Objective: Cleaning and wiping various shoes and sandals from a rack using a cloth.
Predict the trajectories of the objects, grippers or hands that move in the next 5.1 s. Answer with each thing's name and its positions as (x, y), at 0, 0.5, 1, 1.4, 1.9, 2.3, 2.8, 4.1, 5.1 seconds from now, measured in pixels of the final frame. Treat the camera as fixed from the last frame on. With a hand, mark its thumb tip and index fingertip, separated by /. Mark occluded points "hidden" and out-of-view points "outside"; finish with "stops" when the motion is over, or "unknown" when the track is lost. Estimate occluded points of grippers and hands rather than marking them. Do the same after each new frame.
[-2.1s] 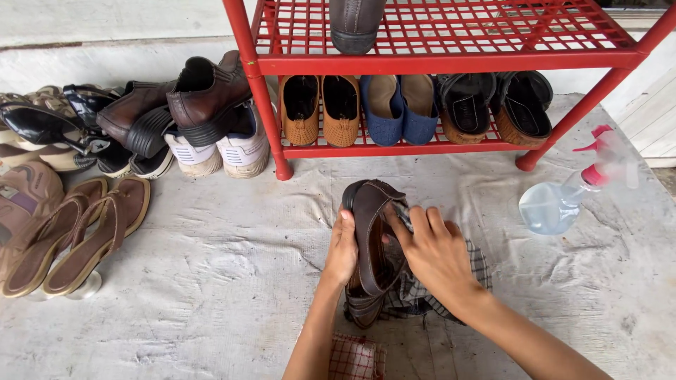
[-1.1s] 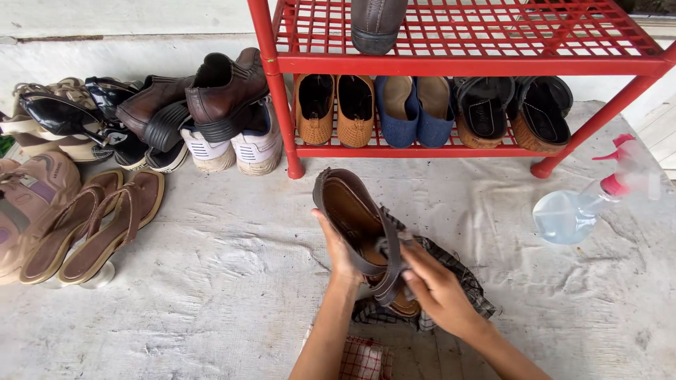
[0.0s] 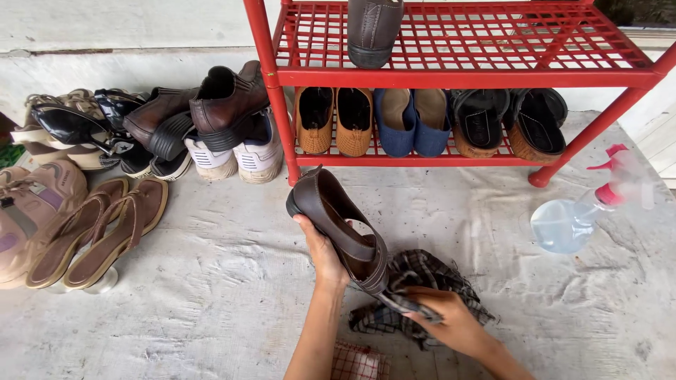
dark brown leather sandal: (340, 229) (397, 214) (411, 247) (427, 248) (419, 263) (413, 264) (379, 231) (361, 244) (378, 239)
gray plaid cloth: (423, 290) (436, 290) (449, 296) (457, 285) (482, 273) (453, 272) (437, 291) (455, 255) (449, 255)
left hand: (295, 219)/(324, 205) (382, 222)/(370, 199) (426, 249)/(395, 217) (447, 252)/(410, 218) (400, 239)/(387, 208) (425, 215)/(411, 185) (330, 187)/(364, 172) (348, 184)/(369, 176) (332, 185)/(389, 185)
right hand: (407, 316)/(406, 308) (392, 284)/(397, 248) (429, 192)/(435, 202) (469, 178)/(460, 207) (553, 200)/(519, 199) (439, 229)/(450, 188) (472, 277)/(444, 258) (527, 219)/(483, 203) (510, 237)/(463, 220)

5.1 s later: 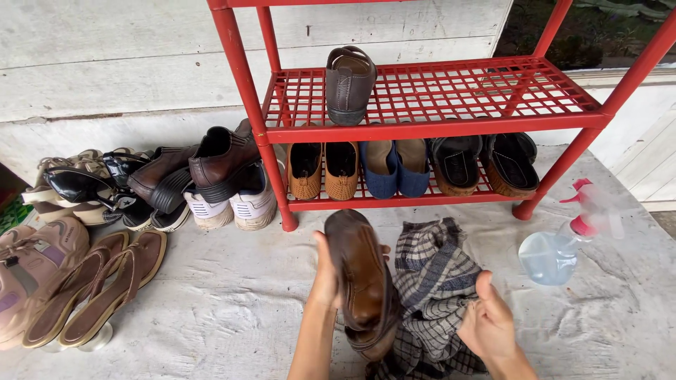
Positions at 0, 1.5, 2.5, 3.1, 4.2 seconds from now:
dark brown leather sandal: (362, 283) (412, 204) (329, 242) (344, 245) (318, 244)
gray plaid cloth: (433, 296) (439, 305) (477, 279) (429, 327) (409, 342)
left hand: (316, 234)/(370, 230) (364, 237)/(303, 212) (282, 231)/(338, 211) (346, 230)/(345, 226) (283, 221)/(327, 210)
right hand: (487, 275)/(444, 259) (505, 239)/(492, 231) (563, 239)/(524, 218) (379, 322)/(383, 277) (430, 342)/(419, 320)

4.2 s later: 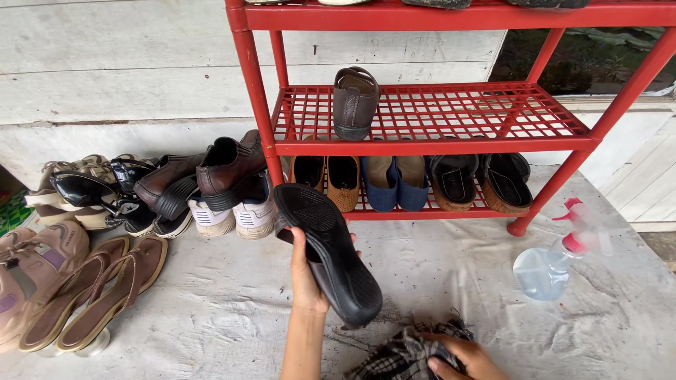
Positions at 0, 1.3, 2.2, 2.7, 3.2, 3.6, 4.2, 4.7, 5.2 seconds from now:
dark brown leather sandal: (327, 253) (295, 103) (280, 92) (283, 107) stops
dark brown leather sandal: (356, 103) (356, 103) (333, 96) (341, 120) stops
gray plaid cloth: (412, 354) (385, 334) (385, 334) (385, 334) (385, 334) (385, 334) (385, 334) (385, 334) (452, 354)
mauve heeled thong sandal: (115, 293) (115, 293) (115, 293) (115, 293) (132, 296) (190, 302) (326, 285) (361, 289) (380, 292)
mauve heeled thong sandal: (74, 293) (74, 293) (74, 293) (74, 293) (92, 300) (138, 312) (284, 283) (314, 286) (326, 291)
left hand: (293, 229)/(335, 220) (276, 151)/(280, 140) (295, 132)/(268, 107) (178, 224)/(160, 225) (135, 295)/(120, 294) (175, 295)/(170, 302) (313, 275)/(306, 282) (355, 297)/(341, 307) (378, 319)/(370, 299)
right hand: (431, 354)/(420, 331) (286, 151)/(314, 111) (324, 126)/(341, 95) (224, 236)/(218, 200) (153, 300)/(167, 288) (211, 298)/(219, 283) (344, 285)/(346, 274) (426, 336)/(400, 327) outside/(482, 367)

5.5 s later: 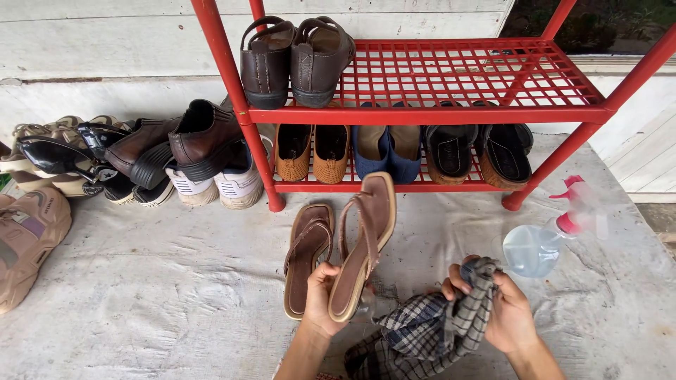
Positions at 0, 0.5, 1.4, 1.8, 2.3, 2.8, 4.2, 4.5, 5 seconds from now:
gray plaid cloth: (433, 327) (397, 312) (405, 314) (391, 315) (384, 319) (389, 312) (386, 319) (399, 316) (398, 316)
mauve heeled thong sandal: (362, 246) (373, 213) (357, 220) (372, 225) (379, 230) (368, 226) (364, 225) (357, 225) (367, 231)
left hand: (334, 265)/(366, 260) (337, 229)/(366, 218) (335, 243)/(350, 240) (345, 248)/(362, 266) (346, 253)/(364, 273) (340, 248)/(358, 266) (354, 262)/(364, 249) (350, 263)/(363, 251) (326, 255)/(362, 260)
right hand: (496, 270)/(471, 274) (399, 284)/(401, 243) (358, 333)/(340, 315) (386, 246)/(377, 225) (376, 253)/(376, 239) (371, 255)/(359, 248) (382, 292)/(374, 288) (376, 305)/(367, 302) (382, 289)/(369, 260)

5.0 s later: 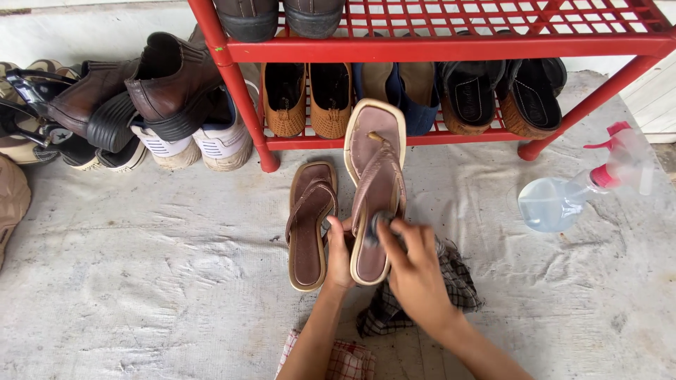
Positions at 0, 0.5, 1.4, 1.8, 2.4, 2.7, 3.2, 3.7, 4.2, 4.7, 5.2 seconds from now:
gray plaid cloth: (417, 285) (423, 279) (413, 277) (418, 283) (419, 286) (412, 283) (430, 273) (409, 289) (434, 263) (441, 258) (429, 286)
mauve heeled thong sandal: (375, 190) (380, 188) (371, 191) (384, 189) (388, 199) (388, 204) (376, 210) (381, 194) (391, 218) (386, 231) (389, 230)
left hand: (329, 219)/(369, 222) (344, 212)/(371, 224) (353, 229)/(376, 210) (379, 240)/(384, 230) (379, 244)/(389, 221) (371, 239)/(391, 223) (388, 260)/(375, 201) (407, 254)/(358, 201) (403, 274)/(377, 202) (376, 257)/(392, 215) (380, 257)/(395, 219)
right hand: (396, 255)/(382, 224) (395, 257)/(375, 226) (440, 256)/(435, 232) (408, 234)/(406, 220) (396, 206)/(406, 182) (411, 248)/(412, 225) (455, 230)/(455, 211) (386, 265)/(380, 246) (430, 187)/(431, 175) (451, 194)/(472, 152) (421, 272)/(405, 255)

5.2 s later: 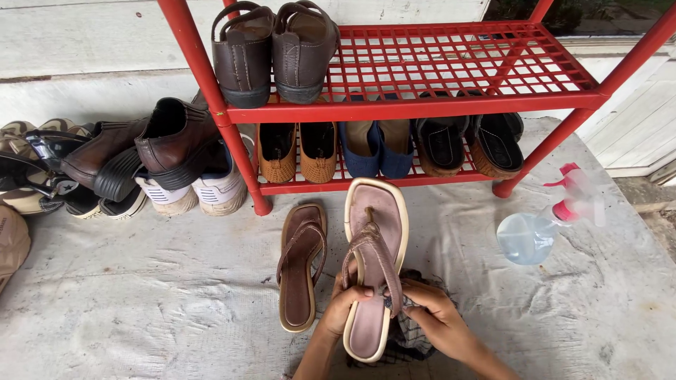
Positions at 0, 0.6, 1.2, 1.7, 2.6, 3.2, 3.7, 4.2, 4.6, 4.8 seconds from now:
gray plaid cloth: (412, 322) (410, 321) (435, 296) (420, 315) (420, 314) (424, 314) (414, 319) (398, 312) (406, 314) (403, 317)
mauve heeled thong sandal: (373, 268) (370, 266) (381, 275) (388, 271) (372, 269) (383, 270) (371, 267) (341, 247) (341, 247) (354, 252)
left hand: (365, 294)/(379, 257) (365, 287)/(373, 253) (375, 299)/(380, 265) (384, 298)/(386, 260) (369, 291)/(370, 254) (380, 297)/(380, 260) (362, 291)/(369, 258) (345, 269)/(340, 242) (348, 269)/(336, 235) (357, 273)/(351, 241)
right hand: (404, 308)/(387, 292) (402, 300)/(388, 282) (443, 230)/(417, 212) (427, 277)/(412, 240) (428, 249)/(389, 220) (418, 248)/(412, 239) (426, 291)/(385, 271) (408, 296)/(404, 261) (400, 312)/(374, 283) (403, 277)/(375, 249)

